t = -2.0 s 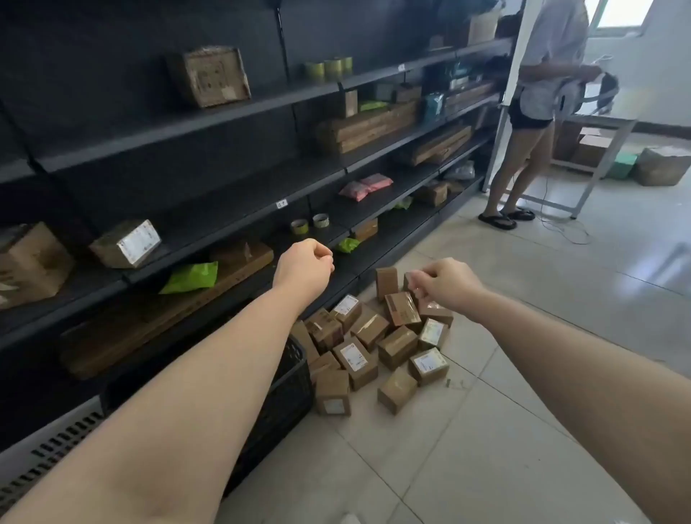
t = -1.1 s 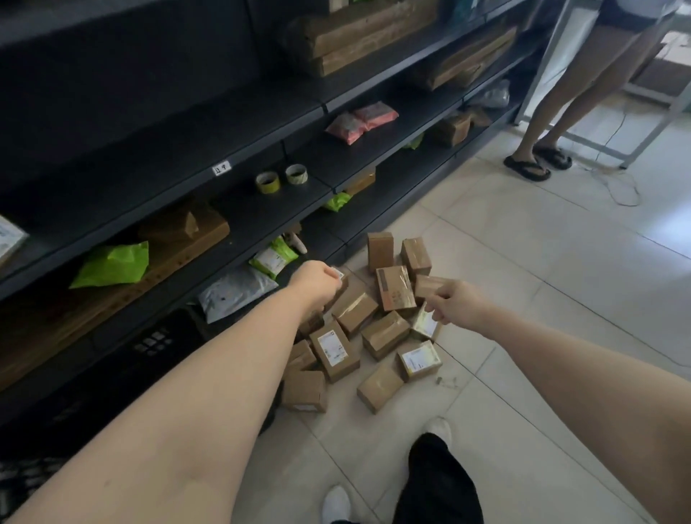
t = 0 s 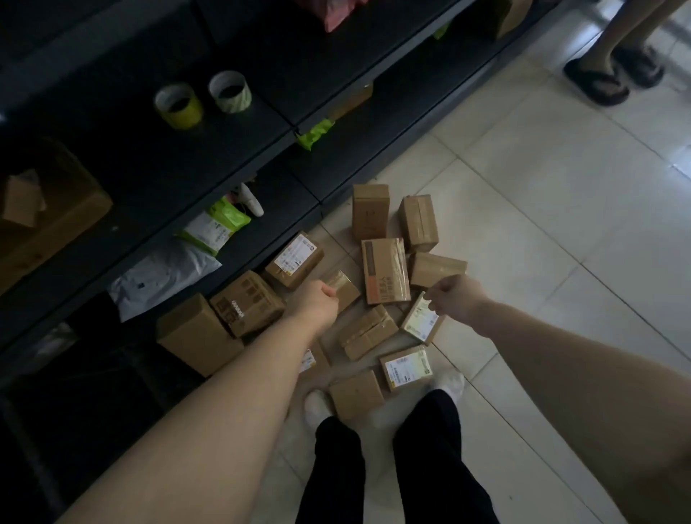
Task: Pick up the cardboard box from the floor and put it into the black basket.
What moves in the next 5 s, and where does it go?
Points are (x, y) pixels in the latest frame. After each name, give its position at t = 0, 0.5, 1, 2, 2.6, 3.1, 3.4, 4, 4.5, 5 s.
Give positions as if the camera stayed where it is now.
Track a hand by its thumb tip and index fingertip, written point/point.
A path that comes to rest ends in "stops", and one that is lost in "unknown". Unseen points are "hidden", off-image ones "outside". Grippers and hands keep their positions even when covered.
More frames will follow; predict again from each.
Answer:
cardboard box with orange side: (385, 270) (385, 270) (385, 270) (348, 284) (313, 269) (303, 295) (260, 311) (56, 435) outside outside
left hand: (334, 295)/(335, 292) (364, 289)/(363, 288) (374, 279)/(364, 272) (337, 284)/(338, 302) (263, 246)/(282, 266) (226, 260)/(265, 275) (207, 317)/(229, 326) outside outside outside
right hand: (432, 294)/(430, 303) (419, 279)/(411, 283) (407, 288)/(404, 291) (373, 273)/(386, 262) (359, 274)/(347, 255) (333, 244)/(319, 257) (288, 316)/(276, 259) outside/(17, 432) outside outside

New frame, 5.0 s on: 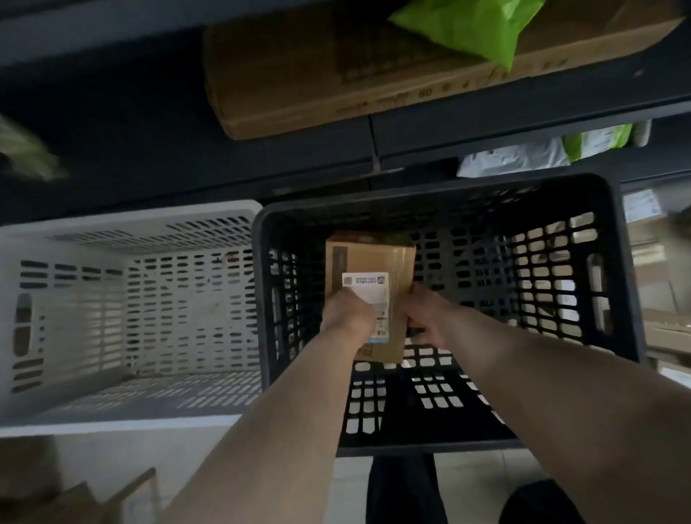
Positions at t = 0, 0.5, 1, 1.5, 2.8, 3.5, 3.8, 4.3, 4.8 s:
cardboard box with orange side: (369, 297) (364, 295) (339, 292) stops
cardboard box with white label and handwritten number: (583, 298) (583, 298) (583, 298) (583, 298) (583, 298) (583, 298) (582, 297) (614, 308) (669, 309)
left hand: (356, 302)/(358, 296) (356, 300)/(342, 291) (329, 306)/(330, 298) (505, 268)/(519, 262) outside/(689, 314) (578, 314)/(561, 311) (567, 312)/(553, 311) (601, 317)/(586, 312) (641, 311)/(638, 299)
right hand: (379, 303)/(381, 297) (382, 280)/(381, 286) (385, 285)/(378, 277) (541, 268)/(541, 277) outside (634, 320)/(620, 311) (611, 314)/(602, 304) (638, 303)/(631, 298) outside/(687, 298)

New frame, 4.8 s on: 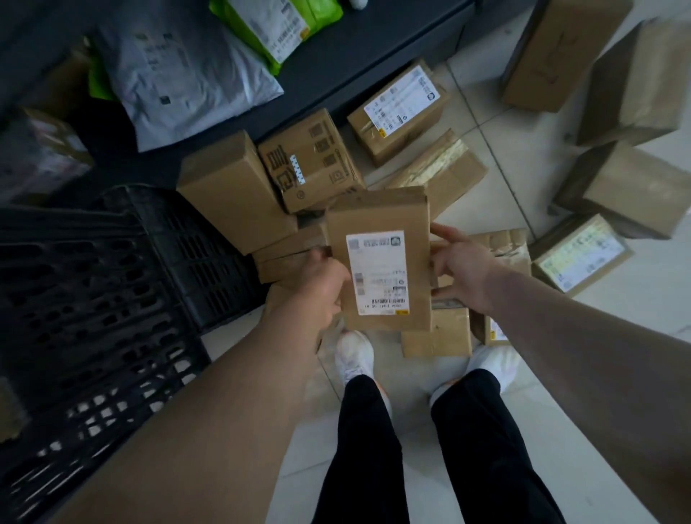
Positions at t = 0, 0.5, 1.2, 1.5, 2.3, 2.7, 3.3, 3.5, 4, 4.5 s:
cardboard box with white label and handwritten number: (380, 261) (406, 306) (300, 316) hidden hidden outside outside outside outside outside
left hand: (344, 277)/(346, 258) (327, 241)/(351, 272) (169, 232)/(222, 264) unknown
right hand: (437, 276)/(421, 231) (476, 226)/(464, 255) (403, 230)/(427, 242) unknown

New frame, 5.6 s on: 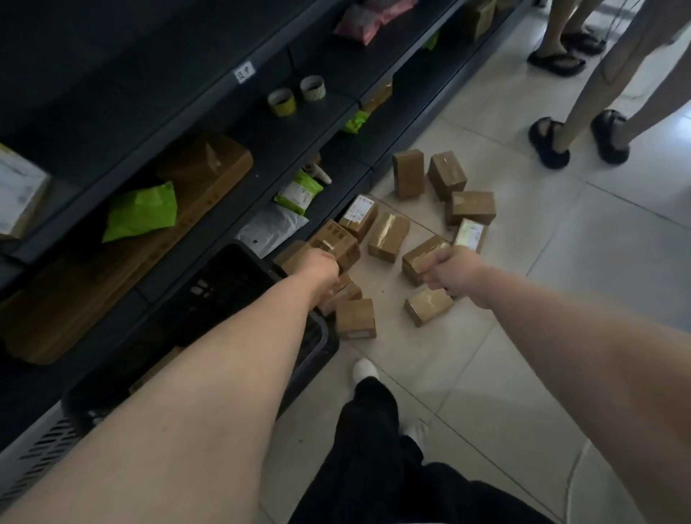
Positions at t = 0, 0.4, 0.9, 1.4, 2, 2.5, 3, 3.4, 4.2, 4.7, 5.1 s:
dented cardboard box with black print: (337, 244) (337, 244) (337, 244) (336, 240) (353, 238) (352, 191) (344, 183) (349, 236) (231, 326) (216, 347) (233, 349)
left hand: (329, 267)/(340, 264) (329, 225)/(333, 224) (319, 220)/(318, 221) (327, 229)/(317, 222) (336, 212)/(331, 232) (325, 195)/(322, 189) (297, 174)/(319, 190) (278, 214)/(324, 239) (214, 377)/(195, 350) (188, 366)/(187, 364) (202, 362)/(198, 360)
right hand: (435, 276)/(426, 273) (404, 228)/(399, 230) (369, 219)/(362, 221) (354, 231)/(355, 240) (362, 231)/(365, 235) (367, 205)/(370, 194) (373, 147)/(364, 172) (385, 182)/(376, 186) (255, 293)/(246, 281) (207, 324)/(211, 309) (224, 335)/(241, 313)

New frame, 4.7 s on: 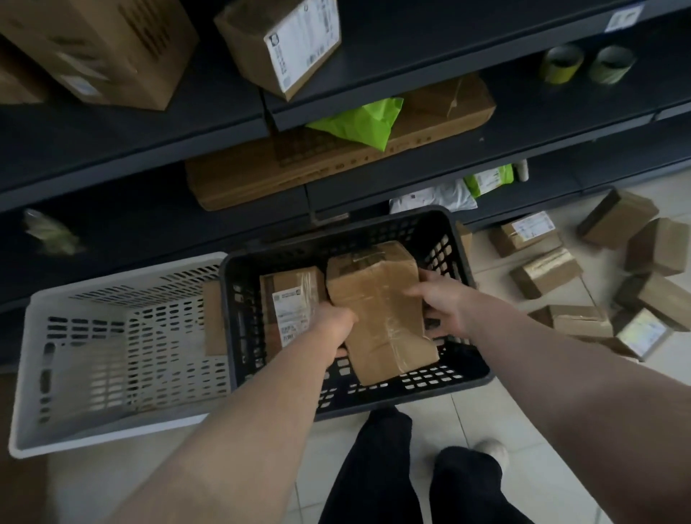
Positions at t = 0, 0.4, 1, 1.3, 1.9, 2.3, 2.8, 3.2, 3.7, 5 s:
cardboard box with orange side: (293, 308) (293, 308) (293, 308) (293, 308) (294, 309) (301, 319) (329, 331) (395, 337) (416, 338) hidden
dented cardboard box with black print: (380, 311) (375, 309) (393, 273) stops
left hand: (354, 317)/(348, 309) (351, 309)/(341, 300) (356, 292)/(355, 287) (354, 296)/(350, 280) (285, 327)/(268, 317) (299, 322)/(277, 333) (302, 320)/(287, 307) (360, 348)/(355, 349) (406, 330)/(404, 331) (609, 303)/(603, 302)
right hand: (400, 293)/(400, 274) (387, 300)/(404, 282) unknown

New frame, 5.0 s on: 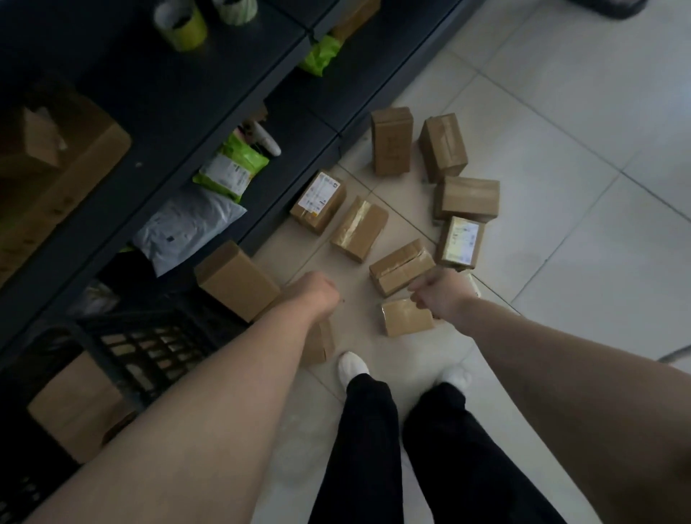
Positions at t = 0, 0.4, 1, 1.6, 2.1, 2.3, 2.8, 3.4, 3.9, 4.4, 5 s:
taped oblong cardboard box: (402, 267) (402, 267) (402, 267) (399, 263) (396, 259) (394, 255) (360, 187) outside outside hidden outside
small cardboard box with yellowish taped label: (460, 242) (460, 242) (460, 242) (463, 234) (459, 243) (461, 245) (455, 186) outside outside hidden (288, 491)
left hand: (337, 295)/(337, 292) (385, 243)/(380, 238) (419, 257)/(408, 249) (409, 286)/(400, 242) (410, 266)/(369, 248) (404, 257)/(372, 248) (394, 220)/(315, 192) outside unknown
right hand: (422, 291)/(411, 294) (465, 241)/(457, 237) (487, 239)/(479, 243) (439, 248)/(477, 236) (454, 263)/(484, 229) (465, 259)/(493, 228) (467, 230)/(496, 151) outside unknown

